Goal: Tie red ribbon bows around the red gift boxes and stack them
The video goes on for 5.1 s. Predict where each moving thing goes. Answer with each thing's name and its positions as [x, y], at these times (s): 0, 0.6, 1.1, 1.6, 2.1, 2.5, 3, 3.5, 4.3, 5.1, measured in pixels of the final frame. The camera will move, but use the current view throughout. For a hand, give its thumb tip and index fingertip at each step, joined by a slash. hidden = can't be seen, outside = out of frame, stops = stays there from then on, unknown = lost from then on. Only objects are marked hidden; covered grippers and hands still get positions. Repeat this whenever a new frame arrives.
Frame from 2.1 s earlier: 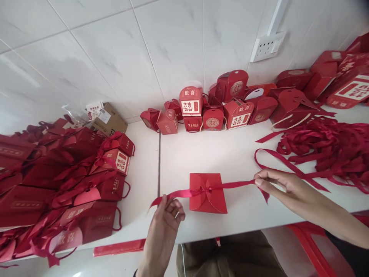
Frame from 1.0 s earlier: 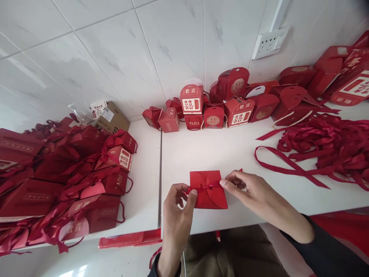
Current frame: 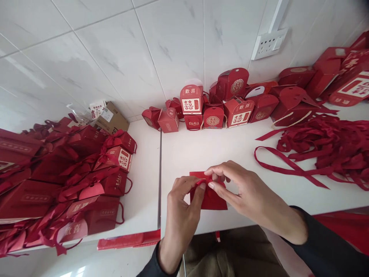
left hand: [203, 183]/[209, 181] [206, 177]/[215, 185] [209, 180]/[218, 187] [212, 181]/[216, 188] [207, 179]/[207, 196] [206, 180]/[208, 197] [207, 179]/[208, 197] [206, 178]/[213, 172] [214, 186]/[218, 194] [206, 173]/[215, 173]
right hand: [213, 180]/[206, 178] [216, 185]/[204, 181] [215, 178]/[213, 175] [217, 172]/[214, 176] [215, 175]/[215, 182] [222, 162]/[222, 168] [214, 181]/[214, 185] [218, 184]/[216, 189] [211, 176]/[207, 181] [216, 176]/[214, 177]

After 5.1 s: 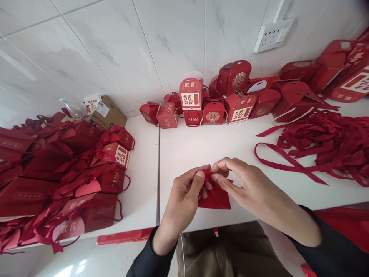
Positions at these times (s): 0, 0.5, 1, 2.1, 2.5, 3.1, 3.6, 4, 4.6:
red satin ribbon: [209, 178] [212, 182] [212, 186] [209, 179] [210, 180] [211, 182] [209, 182] stops
left hand: [206, 170]/[215, 170] [210, 172]/[217, 171] [211, 170]/[219, 182] [209, 183]/[212, 171] [201, 184]/[211, 176] [201, 187]/[210, 179] [198, 185]/[201, 185] [192, 196]/[197, 202] [198, 215]/[206, 218]
right hand: [216, 173]/[214, 174] [211, 172]/[213, 183] [213, 175]/[214, 181] [215, 183]/[212, 177] [212, 180]/[211, 179] [210, 177]/[213, 186] [214, 174]/[216, 183] [218, 171]/[221, 179] [211, 164]/[213, 170]

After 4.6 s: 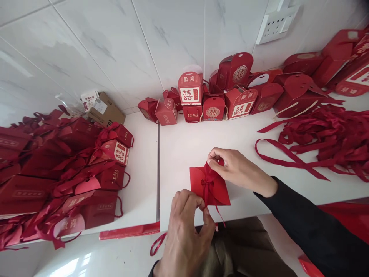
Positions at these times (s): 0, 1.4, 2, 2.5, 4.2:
red gift box with petal flaps: [209, 186] [211, 189] [212, 189] [211, 189] [170, 181]
red satin ribbon: [208, 182] [209, 186] [208, 185] [212, 189] [164, 174]
left hand: [198, 211]/[205, 215] [197, 168]/[200, 171] [197, 163]/[198, 171] [206, 172]/[208, 172] [171, 204]/[135, 174]
right hand: [210, 160]/[213, 167] [230, 204]/[232, 210] [235, 211]/[239, 219] [223, 203]/[220, 194] unknown

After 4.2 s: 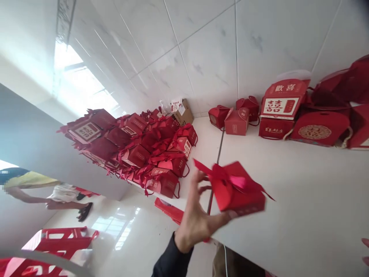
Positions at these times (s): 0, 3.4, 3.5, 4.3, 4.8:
red gift box with cord handles: [219, 116] [219, 116] [219, 116] [219, 116] [278, 200]
red satin ribbon: hidden [332, 224] [349, 230] [357, 246] [346, 242]
left hand: [234, 212]/[205, 168] [270, 197]/[290, 223] [333, 237]/[342, 260] [246, 174]/[244, 170] [268, 197]/[273, 180]

